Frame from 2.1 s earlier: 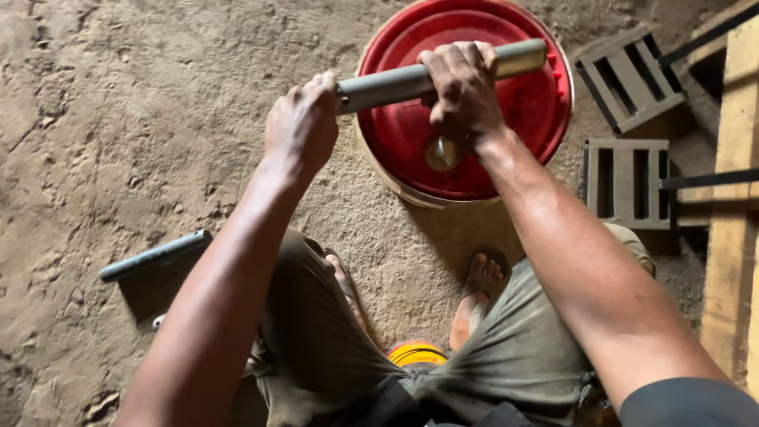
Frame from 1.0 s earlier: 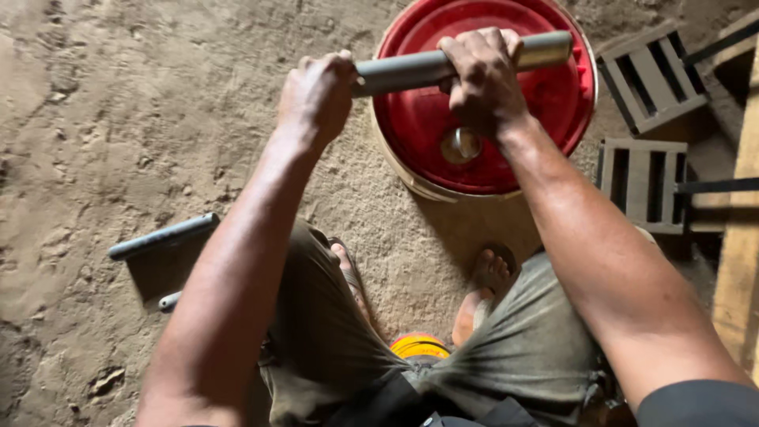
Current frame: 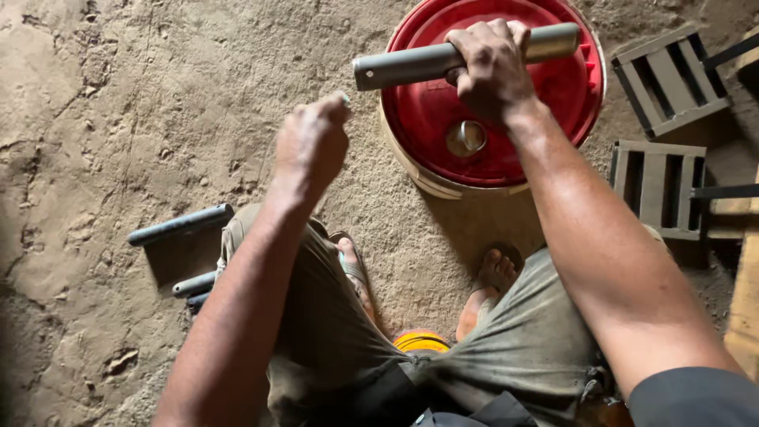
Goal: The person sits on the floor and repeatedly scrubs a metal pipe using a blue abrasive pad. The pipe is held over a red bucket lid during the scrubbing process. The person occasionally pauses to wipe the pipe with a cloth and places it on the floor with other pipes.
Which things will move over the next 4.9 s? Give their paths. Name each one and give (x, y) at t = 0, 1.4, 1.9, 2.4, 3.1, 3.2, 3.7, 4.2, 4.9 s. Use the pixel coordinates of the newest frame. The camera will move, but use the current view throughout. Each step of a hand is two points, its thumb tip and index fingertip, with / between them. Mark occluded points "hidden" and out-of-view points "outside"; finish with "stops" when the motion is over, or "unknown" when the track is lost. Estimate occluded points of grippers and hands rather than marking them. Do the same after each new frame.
blue abrasive pad: (342, 100) (314, 73) (314, 74) (314, 76) (318, 85) (319, 83) (324, 76) (318, 72) (321, 86)
left hand: (332, 107)/(340, 114) (342, 73)/(346, 47) (341, 74)/(344, 49) (346, 78)/(346, 57) (348, 80)/(345, 78) (333, 100)/(333, 111) (352, 86)/(353, 56) (350, 80)/(349, 56) (348, 82)/(348, 61)
right hand: (465, 60)/(449, 43) (453, 64)/(449, 43) (453, 67)/(447, 43) (461, 70)/(453, 47) stops

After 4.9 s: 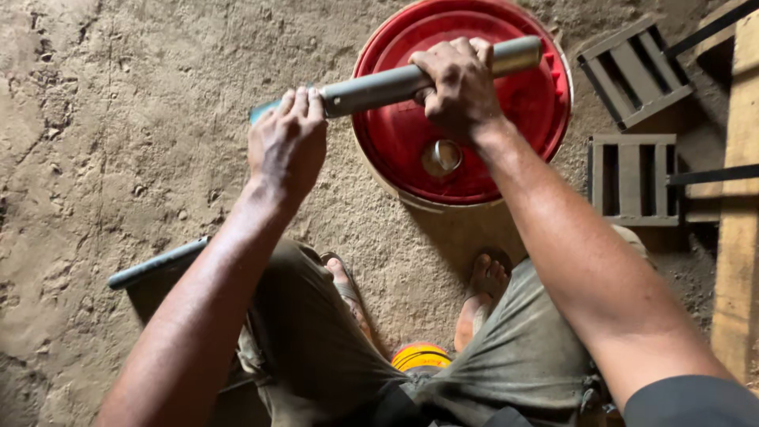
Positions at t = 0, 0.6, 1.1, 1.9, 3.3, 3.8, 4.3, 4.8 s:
blue abrasive pad: (280, 110) (283, 93) (287, 97) (272, 112) hidden (277, 121) (286, 120) (288, 113)
left hand: (308, 105)/(305, 83) (310, 102)/(307, 75) (318, 100)/(313, 75) (311, 109)/(306, 89) (303, 142)/(305, 146) (312, 118)/(306, 89) (319, 114)/(319, 88) (322, 109)/(318, 82)
right hand: (422, 85)/(412, 59) (425, 83)/(415, 58) (424, 79)/(415, 55) (421, 80)/(411, 59) (423, 81)/(412, 61) (438, 89)/(425, 60) (440, 89)/(423, 62) (430, 91)/(419, 66)

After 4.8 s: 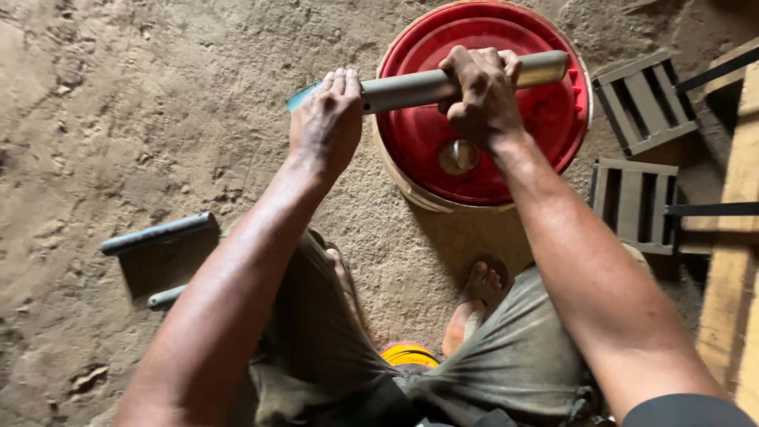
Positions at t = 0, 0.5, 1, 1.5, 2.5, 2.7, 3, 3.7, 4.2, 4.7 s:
blue abrasive pad: (314, 96) (314, 101) (318, 98) (320, 105) (320, 103) (317, 92) (323, 92) (314, 103) (325, 100) (329, 100)
left hand: (348, 97)/(348, 71) (343, 103)/(350, 75) (345, 104)/(348, 78) (350, 106)/(343, 76) (352, 105)/(353, 77) (347, 94)/(345, 66) (350, 99)/(348, 67) (355, 101)/(352, 73) (356, 98)/(357, 83) (361, 93)/(361, 67)
right hand: (453, 96)/(447, 70) (463, 95)/(448, 68) (467, 93)/(449, 68) (468, 94)/(451, 68) (465, 87)/(450, 67) (469, 88)/(452, 72) (468, 88)/(451, 69) (461, 80)/(455, 71) stops

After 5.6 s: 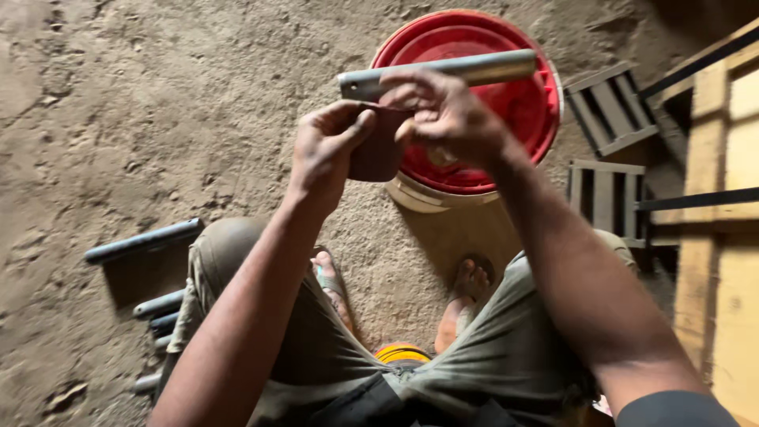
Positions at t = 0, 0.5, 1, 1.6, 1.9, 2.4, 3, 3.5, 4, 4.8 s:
gray metal pipe: (438, 74) (416, 82) (419, 77) (419, 75) (421, 77) (430, 82) (435, 85) (440, 82) (431, 83) (425, 81)
blue abrasive pad: (377, 142) (455, 57) (419, 71) (468, 55) (358, 77) (337, 83) (347, 87) (347, 84) (332, 92) (508, 77)
left hand: (375, 117)/(384, 113) (345, 105)/(325, 87) (346, 92)/(329, 90) (349, 95)/(333, 89) (348, 93)/(334, 89) (353, 102)/(337, 86) (355, 104)/(342, 85) (356, 104)/(345, 88) (346, 102)/(335, 81) (347, 92)/(327, 90)
right hand: (407, 122)/(393, 78) (454, 53)/(459, 54) (413, 81)/(408, 64) (427, 52)/(440, 61) (342, 113)/(351, 87) (338, 138)/(327, 88) (339, 121)/(342, 83) (342, 150)/(348, 88) (316, 133)/(322, 95) (488, 58)/(486, 55)

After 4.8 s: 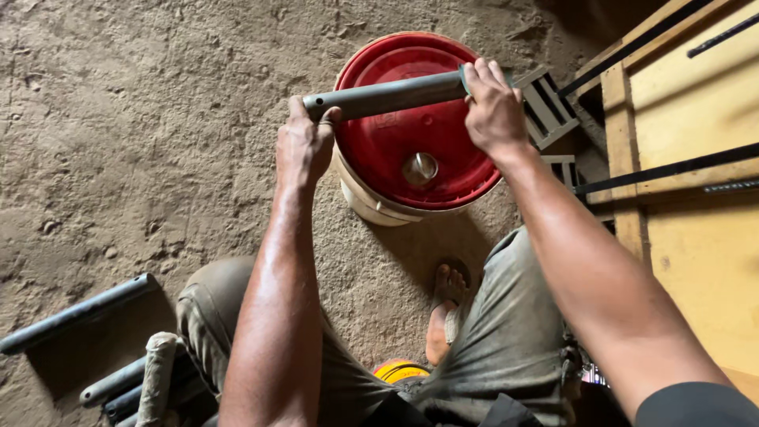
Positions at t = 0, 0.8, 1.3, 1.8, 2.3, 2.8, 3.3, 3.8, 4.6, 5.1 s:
blue abrasive pad: (482, 81) (356, 98) (381, 91) (435, 82) (491, 78) (493, 75) (473, 72) (395, 91) (481, 80) (443, 78)
left hand: (333, 108)/(309, 108) (328, 125)/(319, 113) (326, 116)/(315, 113) (330, 115)/(315, 111) (339, 116)/(318, 114) (340, 114)/(315, 112) (342, 114)/(319, 114) (337, 115)/(324, 111) (331, 109)/(299, 86) (330, 111)/(305, 88)
right hand: (466, 66)/(458, 65) (349, 102)/(341, 99) (366, 94)/(362, 94) (411, 78)/(399, 82) (460, 64)/(451, 75) (461, 75)/(455, 84) (436, 77)/(425, 78) (404, 126)/(379, 115) (483, 75)/(466, 59) (418, 78)/(413, 70)

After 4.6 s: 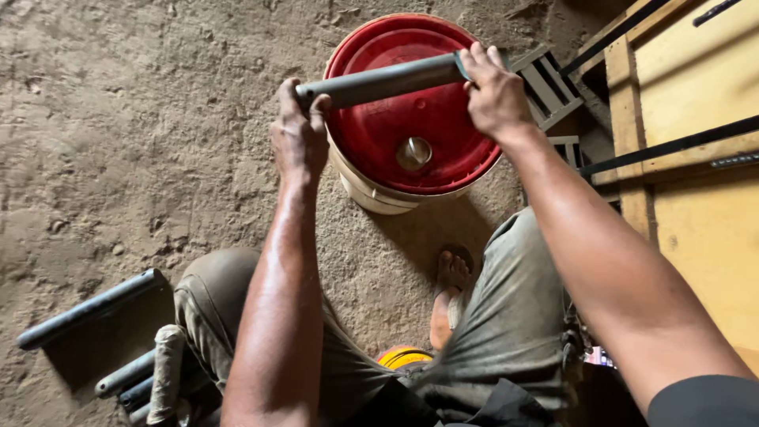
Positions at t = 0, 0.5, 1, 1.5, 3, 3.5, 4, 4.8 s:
gray metal pipe: (391, 81) (394, 78) (393, 77) (399, 74) (403, 68) (416, 68) (398, 81) (394, 77)
blue abrasive pad: (478, 64) (438, 63) (403, 65) (348, 78) hidden (483, 60) (440, 64) (462, 55)
left hand: (325, 98)/(292, 75) (324, 101)/(298, 77) (322, 97)/(301, 84) (326, 100)/(313, 84) (339, 87)/(315, 74) (334, 100)/(313, 73) (332, 104)/(307, 93) (335, 108)/(310, 91)
right hand: (479, 58)/(462, 42) (412, 63)/(408, 56) (387, 78)/(386, 67) (347, 82)/(343, 69) unknown

